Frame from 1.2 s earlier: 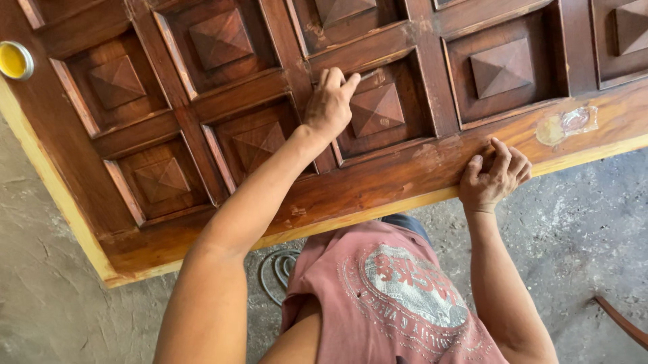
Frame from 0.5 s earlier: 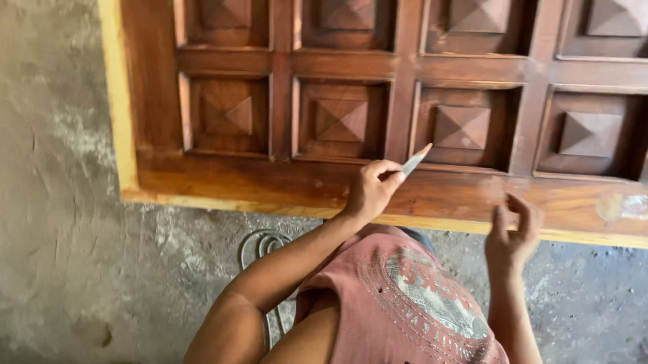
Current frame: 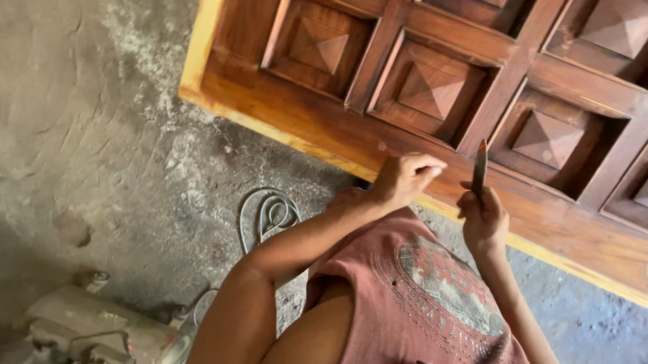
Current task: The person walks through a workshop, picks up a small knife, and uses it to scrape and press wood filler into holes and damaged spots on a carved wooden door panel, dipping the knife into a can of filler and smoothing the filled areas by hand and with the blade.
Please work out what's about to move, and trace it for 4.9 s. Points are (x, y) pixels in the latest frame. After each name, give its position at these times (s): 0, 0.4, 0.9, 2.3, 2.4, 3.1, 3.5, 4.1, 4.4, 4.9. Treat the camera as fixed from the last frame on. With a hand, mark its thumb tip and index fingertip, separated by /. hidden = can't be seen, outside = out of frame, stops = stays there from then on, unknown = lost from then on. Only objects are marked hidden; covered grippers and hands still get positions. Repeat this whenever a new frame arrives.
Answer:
small pointed knife: (479, 174) (467, 201) (459, 212) (355, 151) (346, 143) (375, 167) (398, 163) (367, 170) (358, 166) (342, 169)
left hand: (436, 167)/(440, 163) (343, 195)/(328, 205) (312, 161)/(301, 139) (294, 126)/(281, 62) (294, 125)/(281, 61) (293, 124)/(278, 59) (293, 122)/(279, 57) (298, 122)/(283, 57) stops
right hand: (470, 192)/(464, 185) (467, 217)/(463, 210) (458, 228)/(458, 223) (356, 164)/(355, 147) (348, 161)/(348, 142) (376, 176)/(375, 161) (392, 173)/(396, 160) (366, 187)/(369, 174) (359, 184)/(361, 172) (340, 180)/(343, 169)

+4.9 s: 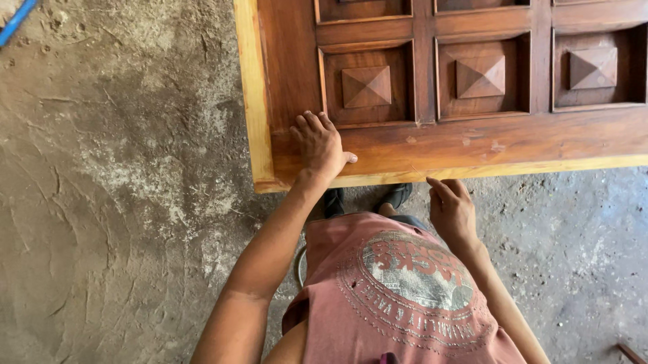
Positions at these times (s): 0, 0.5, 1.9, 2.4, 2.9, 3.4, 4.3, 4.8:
small pointed knife: (429, 180) (425, 180) outside outside outside outside outside outside
left hand: (356, 159)/(318, 112) (354, 159)/(317, 111) (559, 140)/(546, 113) (620, 133)/(603, 104) (584, 135)/(566, 111) (495, 108)/(474, 88) (416, 35)/(368, 41) (417, 36)/(368, 42)
right hand: (433, 190)/(430, 179) (433, 192)/(429, 181) outside outside outside outside outside outside

